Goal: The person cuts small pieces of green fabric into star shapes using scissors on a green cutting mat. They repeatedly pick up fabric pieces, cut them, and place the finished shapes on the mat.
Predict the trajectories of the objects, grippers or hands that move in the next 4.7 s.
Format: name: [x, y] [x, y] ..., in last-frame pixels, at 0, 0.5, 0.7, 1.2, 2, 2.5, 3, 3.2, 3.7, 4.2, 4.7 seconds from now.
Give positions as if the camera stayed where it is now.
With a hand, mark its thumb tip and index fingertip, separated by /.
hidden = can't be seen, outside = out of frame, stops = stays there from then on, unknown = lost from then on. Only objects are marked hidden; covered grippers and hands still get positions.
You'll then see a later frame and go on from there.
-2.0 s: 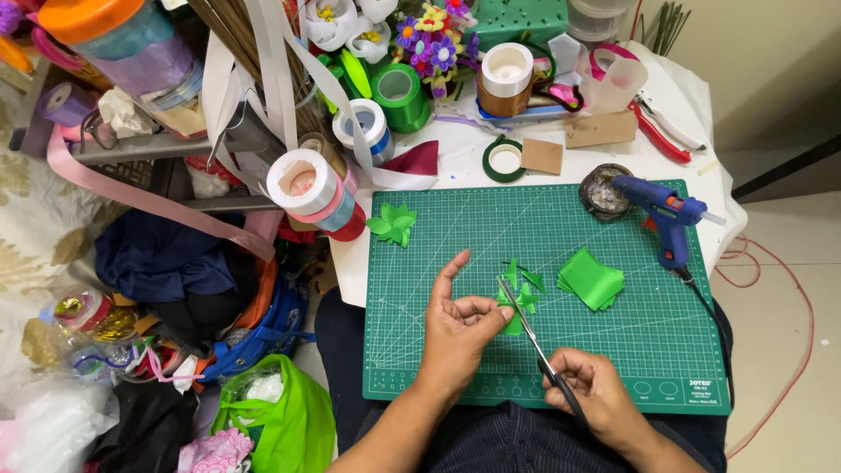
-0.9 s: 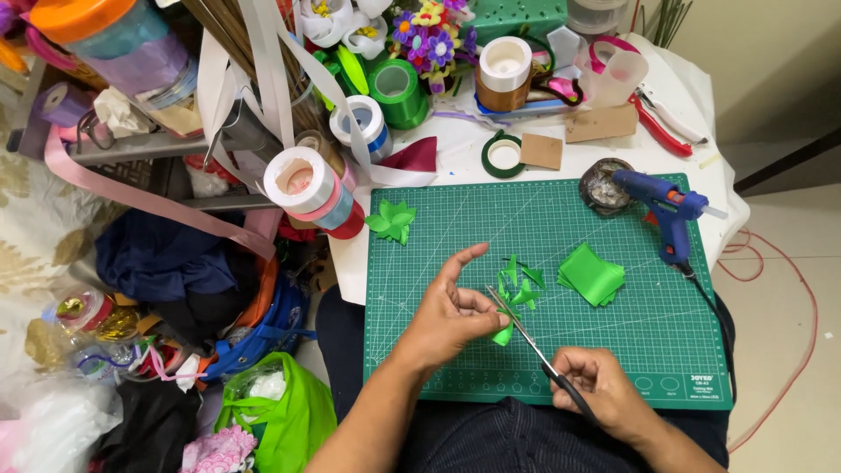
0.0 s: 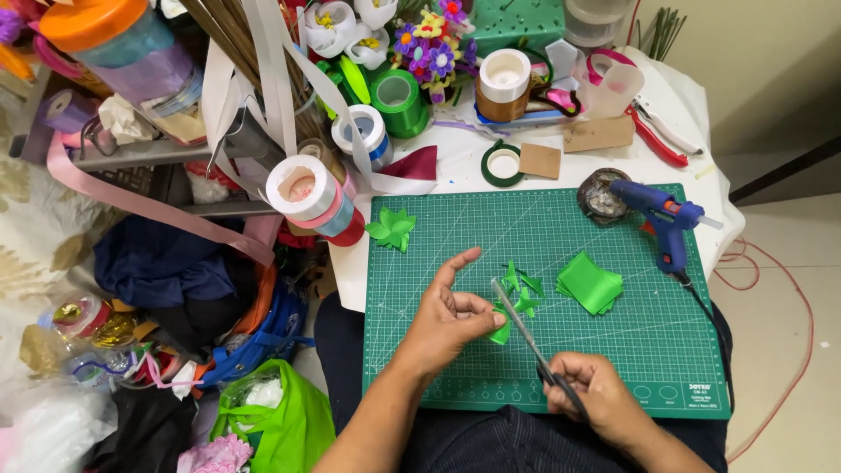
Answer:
black-handled scissors: [536, 349] [536, 311] [545, 314] [614, 315] [520, 349] [518, 338] stops
green fabric piece, star-shaped: [499, 328] [528, 371] [529, 375] [537, 331] [489, 288] [493, 293] [494, 294] [493, 294] [489, 295] [489, 299] [493, 304]
left hand: [501, 319]/[479, 252] [519, 364]/[503, 275] [521, 369]/[505, 280] [529, 343]/[468, 272] [485, 292]/[432, 251] [493, 297]/[444, 258] stops
right hand: [544, 393]/[554, 395] [530, 367]/[519, 370] [532, 372]/[521, 375] [550, 337]/[563, 327] [514, 404]/[515, 374] [511, 391]/[518, 371] [514, 387]/[524, 374] [514, 387]/[525, 375] [513, 387]/[529, 380] stops

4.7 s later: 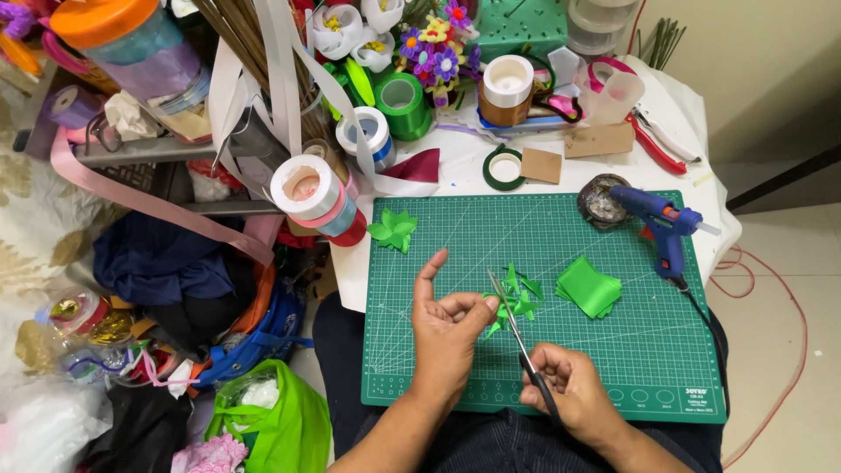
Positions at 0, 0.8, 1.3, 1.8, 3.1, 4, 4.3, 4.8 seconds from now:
black-handled scissors: [520, 343] [520, 344] [520, 343] [521, 345] [533, 348] stops
green fabric piece, star-shaped: [495, 304] [495, 309] [494, 308] [495, 314] [478, 286] [519, 321] [525, 336] [461, 270]
left hand: [493, 299]/[446, 254] [495, 307]/[455, 244] [495, 306]/[462, 240] [495, 308]/[470, 240] [476, 289]/[486, 273] [520, 314]/[513, 327] [536, 335]/[516, 345] [444, 270]/[447, 269]
right hand: [516, 393]/[530, 384] [520, 395]/[536, 386] [520, 395]/[536, 386] [522, 395]/[543, 388] [560, 382]/[566, 350] [531, 340]/[529, 306] [535, 327]/[532, 324] [553, 327]/[551, 305]

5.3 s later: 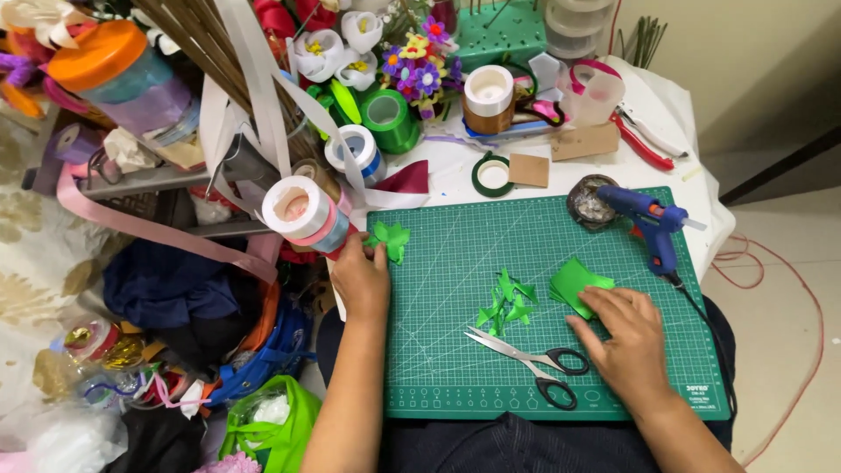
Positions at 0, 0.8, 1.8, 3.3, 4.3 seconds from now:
green fabric square: [582, 286] [587, 287] [525, 309] [524, 327] [529, 342]
left hand: [378, 246]/[367, 237] [394, 284]/[371, 260] [529, 337]/[514, 294] [522, 332]/[500, 293] [517, 340]/[487, 287]
right hand: [568, 321]/[581, 295] [581, 314]/[590, 312] [540, 342]/[536, 340] [540, 331]/[538, 328] [537, 339]/[537, 330]

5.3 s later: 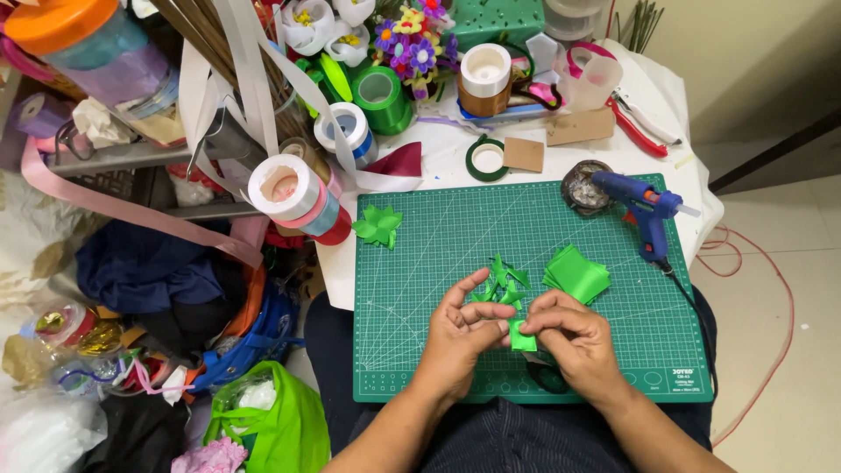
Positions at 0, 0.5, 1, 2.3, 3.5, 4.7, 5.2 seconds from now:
black-handled scissors: [532, 359] [532, 359] [532, 359] [532, 359] [516, 341] [542, 330] [543, 316]
green fabric square: [523, 335] [520, 335] [517, 332] [520, 321] [468, 301] [439, 302] [440, 297]
pile of green fabric scraps: [502, 282] [502, 282] [502, 282] [502, 282] [502, 282] [502, 282] [509, 263]
left hand: [507, 321]/[487, 273] [507, 319]/[485, 271] [511, 333]/[470, 261] [513, 321]/[514, 320] [471, 298]/[474, 301] [439, 297]/[445, 295] [441, 294]/[446, 293]
right hand: [535, 327]/[521, 333] [533, 328]/[519, 334] [542, 323]/[525, 313] [530, 317]/[528, 311] [551, 379]/[556, 357] [580, 359]/[576, 336] [568, 345]/[579, 348]

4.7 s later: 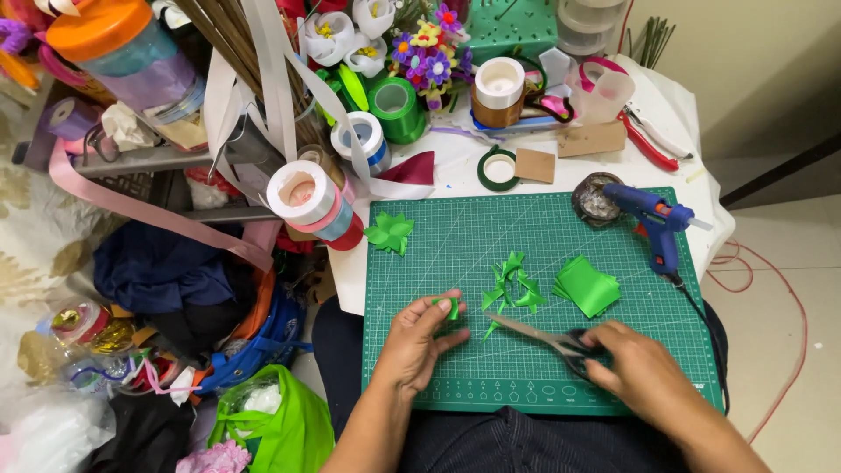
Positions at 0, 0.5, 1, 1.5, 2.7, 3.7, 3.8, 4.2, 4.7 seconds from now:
black-handled scissors: [552, 339] [552, 324] [530, 356] [530, 353] [530, 350] [525, 337] stops
green fabric square: [448, 309] [450, 303] [492, 324] [495, 326] [495, 326] [492, 319] [497, 323] [515, 338] [511, 335]
left hand: [448, 303]/[455, 301] [451, 300]/[455, 299] [494, 320]/[494, 321] [499, 320]/[499, 323] [498, 319]/[495, 328] [492, 316]/[490, 319] [500, 321]/[496, 323] [521, 342]/[519, 342] [506, 330]/[503, 330]
right hand: [588, 370]/[584, 346] [577, 356]/[587, 358] [543, 405]/[535, 388] [541, 398]/[537, 390] [538, 395]/[542, 392] [551, 383]/[547, 353] [542, 360]/[533, 335] [529, 340]/[537, 349] [525, 337]/[522, 330]

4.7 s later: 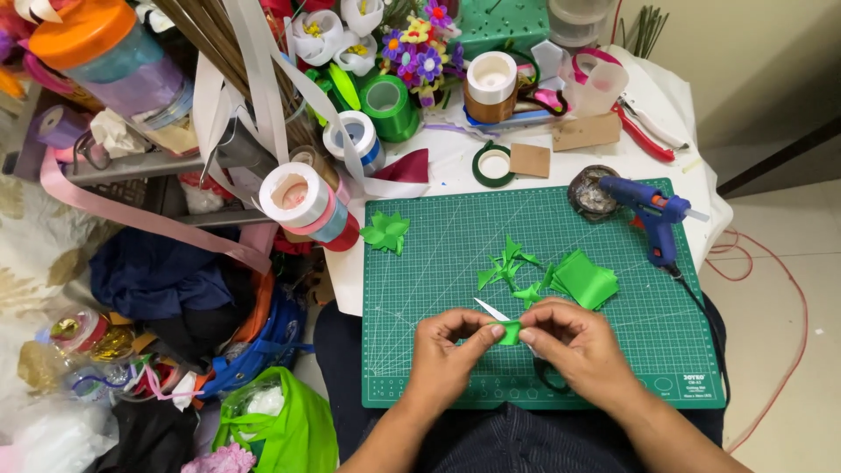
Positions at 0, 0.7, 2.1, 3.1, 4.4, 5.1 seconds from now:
black-handled scissors: [522, 331] [522, 331] [523, 334] [542, 334] [526, 335] [529, 338]
green fabric square: [509, 332] [507, 326] [484, 309] [496, 303] stops
left hand: [502, 328]/[500, 328] [498, 324]/[496, 322] [484, 311]/[484, 317] [496, 306]/[494, 315] stops
right hand: [522, 334]/[520, 327] [517, 339]/[518, 329] [551, 373]/[558, 337] [528, 378]/[523, 364] [525, 385]/[525, 371] [533, 392]/[544, 384]

